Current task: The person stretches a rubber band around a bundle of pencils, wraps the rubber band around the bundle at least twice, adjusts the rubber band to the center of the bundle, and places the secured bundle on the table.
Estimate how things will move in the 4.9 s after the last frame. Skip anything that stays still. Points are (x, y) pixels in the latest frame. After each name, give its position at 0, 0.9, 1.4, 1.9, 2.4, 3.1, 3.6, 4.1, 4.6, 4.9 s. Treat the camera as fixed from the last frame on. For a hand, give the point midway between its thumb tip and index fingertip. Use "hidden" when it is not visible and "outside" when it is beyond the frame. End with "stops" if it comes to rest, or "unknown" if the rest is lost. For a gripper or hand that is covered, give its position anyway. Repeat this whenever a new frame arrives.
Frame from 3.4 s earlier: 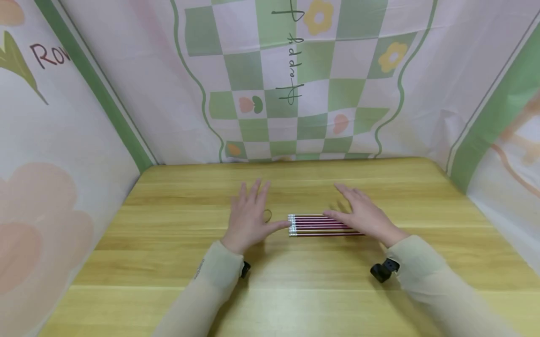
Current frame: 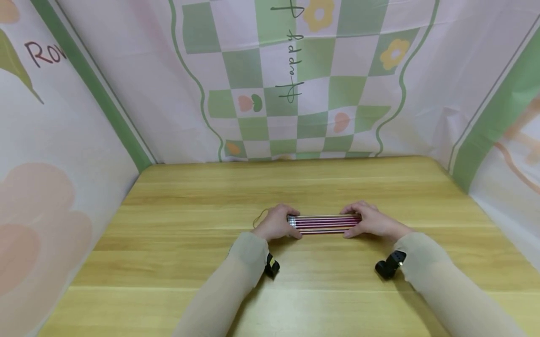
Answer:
bundle of red striped pencils: (326, 225) (326, 225) (325, 225) (325, 225) (326, 226) (326, 227) (326, 226) (326, 223) (324, 215) (322, 209)
left hand: (313, 225) (315, 225) (315, 226) (316, 228) (315, 231) (315, 233) (314, 231) (315, 229) (315, 219) (315, 212)
right hand: (352, 224) (352, 225) (352, 224) (352, 225) (352, 228) (353, 232) (354, 232) (355, 229) (351, 216) (350, 209)

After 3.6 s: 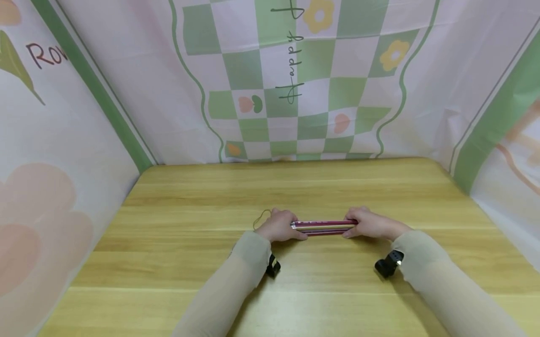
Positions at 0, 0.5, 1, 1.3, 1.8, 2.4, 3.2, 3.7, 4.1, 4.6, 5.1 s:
bundle of red striped pencils: (327, 227) (326, 224) (324, 216) (322, 210) (319, 212) stops
left hand: (314, 232) (315, 230) (315, 220) (315, 213) (316, 213) (315, 215) (295, 203) (279, 206) (275, 216) (276, 221) (274, 209)
right hand: (354, 233) (355, 230) (351, 217) (350, 209) (343, 209) stops

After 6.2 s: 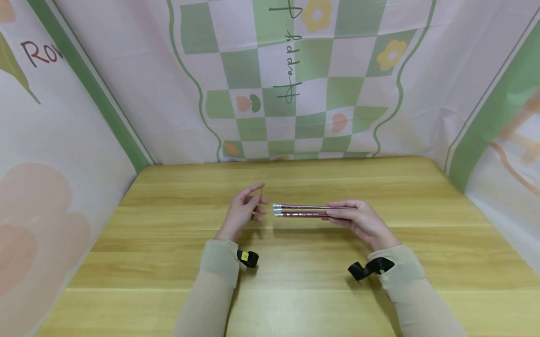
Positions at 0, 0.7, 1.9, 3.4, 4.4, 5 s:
bundle of red striped pencils: (315, 211) (314, 210) (313, 209) (312, 194) (314, 196) (313, 203)
thin tan rubber band: (261, 198) (275, 201) (287, 206) (297, 197) (292, 195) (290, 203)
left hand: (274, 190) (290, 198) (304, 205) (317, 212) (311, 205) (306, 207)
right hand: (340, 210) (340, 209) (340, 207) (340, 196) (340, 198) (340, 202)

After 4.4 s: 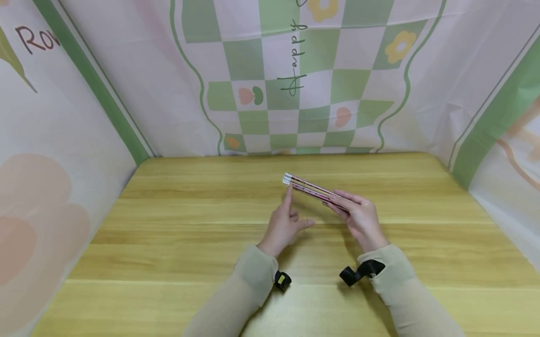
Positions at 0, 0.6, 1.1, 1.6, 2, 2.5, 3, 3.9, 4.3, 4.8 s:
bundle of red striped pencils: (317, 192) (316, 199) (315, 206) (315, 210) (314, 209) (313, 204) (314, 199) (315, 195) (317, 190) (320, 190)
thin tan rubber band: (294, 191) (293, 199) (292, 209) (291, 211) (290, 209) (291, 203) (293, 196) (296, 191) (297, 186) (298, 187)
left hand: (314, 201) (308, 203) (306, 210) (308, 214) (308, 215) (308, 209) (308, 205) (306, 201) (304, 195) (305, 190)
right hand: (344, 195) (344, 198) (343, 205) (343, 207) (341, 207) (342, 202) (340, 198) (338, 195) (343, 193) (347, 191)

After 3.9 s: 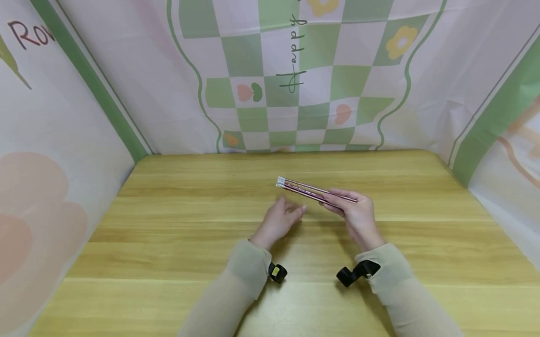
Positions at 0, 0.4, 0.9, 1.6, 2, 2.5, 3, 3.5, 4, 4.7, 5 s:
thin tan rubber band: (295, 189) (296, 184) (298, 185) (297, 194) (296, 198) (295, 200) stops
left hand: (306, 199) (304, 193) (304, 188) (305, 196) (307, 200) (305, 202) (305, 200) (302, 201) (301, 201) (307, 202) (311, 204)

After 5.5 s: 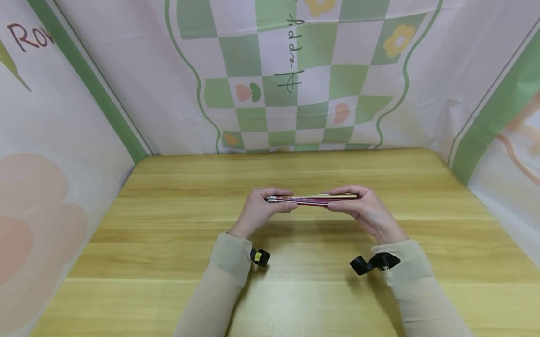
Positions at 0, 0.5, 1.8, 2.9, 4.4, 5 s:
right hand: (341, 199) (342, 198) (337, 200) (336, 204) (332, 207) (335, 197)

